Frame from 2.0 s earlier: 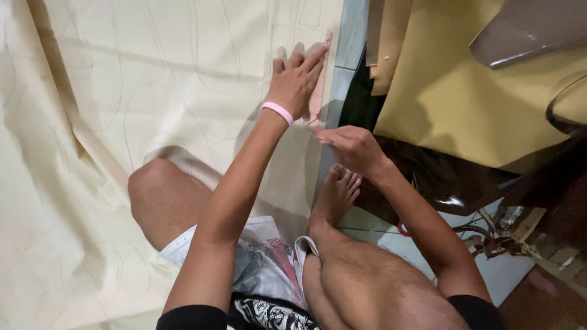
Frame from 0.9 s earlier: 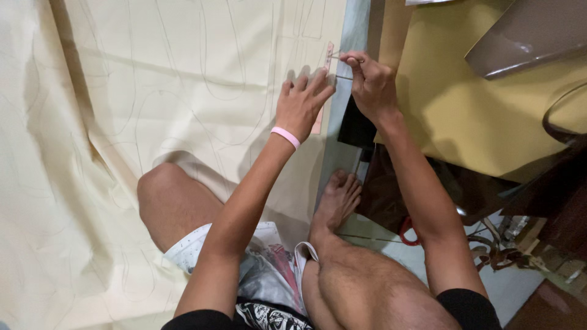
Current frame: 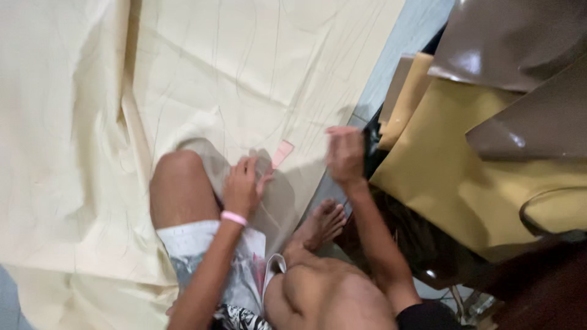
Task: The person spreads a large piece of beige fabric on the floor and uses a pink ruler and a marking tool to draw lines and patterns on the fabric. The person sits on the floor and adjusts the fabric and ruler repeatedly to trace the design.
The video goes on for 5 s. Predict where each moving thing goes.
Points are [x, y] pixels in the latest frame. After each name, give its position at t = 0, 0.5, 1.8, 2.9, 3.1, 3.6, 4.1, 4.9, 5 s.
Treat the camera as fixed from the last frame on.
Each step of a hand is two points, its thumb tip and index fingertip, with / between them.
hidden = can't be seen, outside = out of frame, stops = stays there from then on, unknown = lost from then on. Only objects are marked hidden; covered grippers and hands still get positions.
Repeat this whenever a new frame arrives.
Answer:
pink tapered ruler template: [274, 164] [274, 162] [275, 183] [281, 169] [281, 169] [274, 168] [268, 170] [260, 175] [260, 176]
thin marking pen: [338, 132] hidden [318, 191] [298, 192] [299, 200] [293, 194] [291, 194] [286, 198] [286, 198]
left hand: [271, 177]/[258, 158] [279, 177]/[271, 161] [269, 204]/[260, 191] [265, 184]/[257, 156] [255, 176]/[251, 150] [248, 201]/[259, 165] [247, 205]/[261, 167] stops
right hand: [330, 133]/[327, 132] [306, 136]/[310, 123] [297, 186]/[307, 173] [262, 205]/[282, 182] [262, 206]/[282, 182] [256, 208]/[271, 177] [254, 212]/[267, 180] [250, 213]/[261, 185] [250, 213]/[261, 186]

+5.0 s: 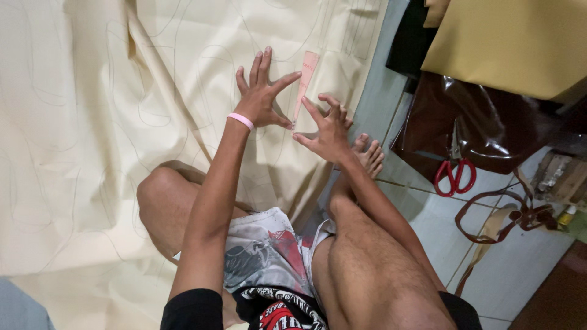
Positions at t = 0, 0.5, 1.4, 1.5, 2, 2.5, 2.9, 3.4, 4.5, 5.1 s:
thin marking pen: [335, 108] [335, 111] [311, 118] [308, 119] [294, 124] [311, 49] [318, 50] hidden [303, 127] [329, 108]
left hand: [288, 134]/[299, 76] [288, 133]/[301, 75] [306, 102]/[310, 74] [306, 105]/[310, 80] [320, 118]/[326, 88] [306, 114]/[320, 86] [311, 96]/[316, 80] [290, 133]/[304, 82] [291, 132]/[304, 80] [288, 131]/[306, 87]
right hand: [296, 140]/[304, 101] [294, 139]/[304, 101] [312, 106]/[329, 83] [344, 78]/[344, 71] [295, 129]/[291, 123] [320, 46]/[316, 44] [328, 49]/[322, 48] [321, 96]/[312, 94] [311, 131]/[307, 127] [336, 108]/[328, 107]

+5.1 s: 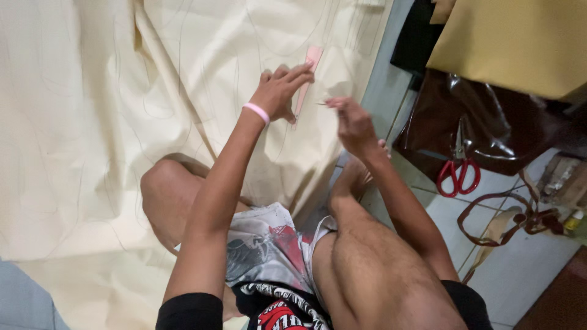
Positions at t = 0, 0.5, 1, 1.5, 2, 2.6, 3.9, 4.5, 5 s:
pink tapered ruler template: [305, 83] [305, 83] [305, 83] [310, 55] [333, 49] [358, 39] [309, 60] [388, 39] [361, 74]
thin marking pen: [331, 104] [385, 106] [382, 105] [320, 64] [355, 53] [381, 45] [308, 57] [341, 82] [370, 105]
large beige fabric sheet: [168, 122] [168, 122] [168, 122] [230, 148] [236, 141] [247, 151] [206, 112] stops
left hand: [290, 126]/[310, 83] [289, 124]/[307, 79] [287, 121]/[299, 85] [294, 215]/[276, 211] [282, 223]/[257, 226] [211, 248]/[214, 248] [231, 110]/[212, 99] [293, 83]/[277, 63] [325, 112]/[327, 74]
right hand: [338, 105]/[331, 103] [347, 123]/[368, 89] [349, 121]/[361, 95] [299, 103]/[290, 82] [323, 84]/[320, 62] [350, 71]/[349, 47] [321, 75]/[310, 67] [353, 92]/[349, 87] [332, 135]/[345, 97]

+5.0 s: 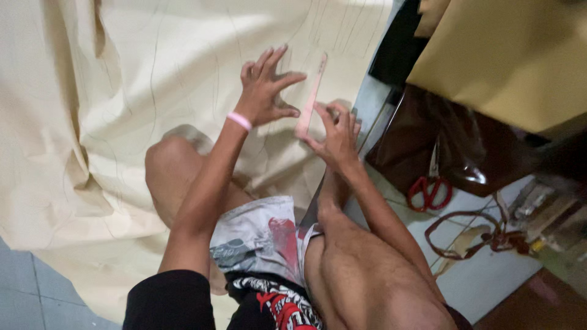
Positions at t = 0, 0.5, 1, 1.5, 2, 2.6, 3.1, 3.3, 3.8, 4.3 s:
pink tapered ruler template: [311, 98] [287, 107] [277, 107] [276, 109] [273, 113] stops
thin marking pen: [341, 115] [336, 119] [332, 118] [333, 117] [335, 113] [281, 102] [283, 126] [293, 107] [322, 48] [302, 137]
left hand: [295, 116]/[299, 78] [282, 127]/[304, 78] [280, 129]/[304, 80] [279, 129]/[304, 79] [290, 115]/[310, 70] [335, 127]/[345, 100] [356, 130]/[363, 113] [323, 123]/[339, 90] [322, 87]/[325, 73] [285, 124]/[303, 75]
right hand: [301, 141]/[315, 105] [299, 143]/[303, 109] [294, 141]/[303, 107] [295, 139]/[303, 106] [298, 139]/[315, 100] [285, 132]/[283, 109] [286, 129]/[284, 126] [299, 108]/[295, 107] [330, 49]/[328, 49] [308, 141]/[300, 139]

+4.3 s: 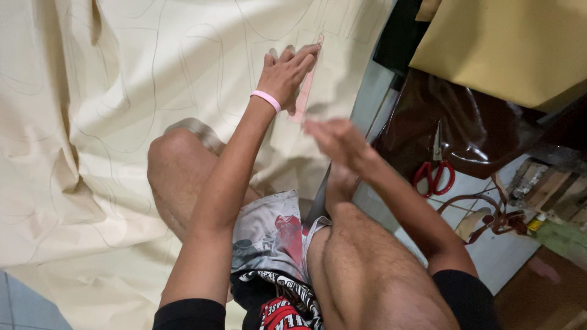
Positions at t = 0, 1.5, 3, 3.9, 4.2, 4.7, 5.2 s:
pink tapered ruler template: [306, 84] [306, 84] [330, 83] [328, 78] [328, 75] stops
thin marking pen: [312, 126] [336, 42] [353, 103] [351, 99] [351, 98] [351, 97] [310, 106]
left hand: [292, 114]/[310, 63] [291, 109]/[311, 84] [304, 122]/[321, 69] [306, 121]/[322, 68] [306, 122]/[321, 66] [306, 122]/[320, 66] [336, 119]/[342, 95]
right hand: [318, 129]/[309, 127] [344, 39]/[338, 41] [312, 133]/[330, 85] [311, 131]/[328, 83] [312, 132]/[326, 84] [313, 130]/[326, 85] [315, 121]/[317, 117]

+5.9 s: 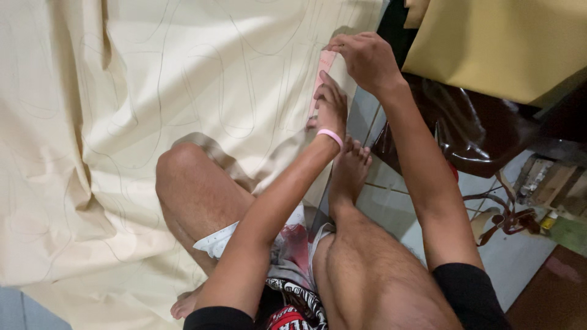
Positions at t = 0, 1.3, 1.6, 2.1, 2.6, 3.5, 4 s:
pink tapered ruler template: [318, 84] [318, 84] [318, 84] [318, 84] [319, 82] [331, 100] [331, 97]
thin marking pen: [330, 47] [320, 134] [320, 127] [322, 121] [335, 111] [355, 118] [359, 120]
left hand: [311, 110]/[328, 79] [304, 127]/[316, 82] [304, 127]/[315, 81] [304, 127]/[315, 85] [307, 101]/[323, 92] [333, 100]/[335, 79] [308, 125]/[333, 80]
right hand: [338, 48]/[334, 47] [328, 140]/[323, 136] [327, 129]/[324, 127] [327, 122]/[324, 120] [343, 113]/[338, 108] [334, 134]/[342, 113] [322, 138]/[334, 108]

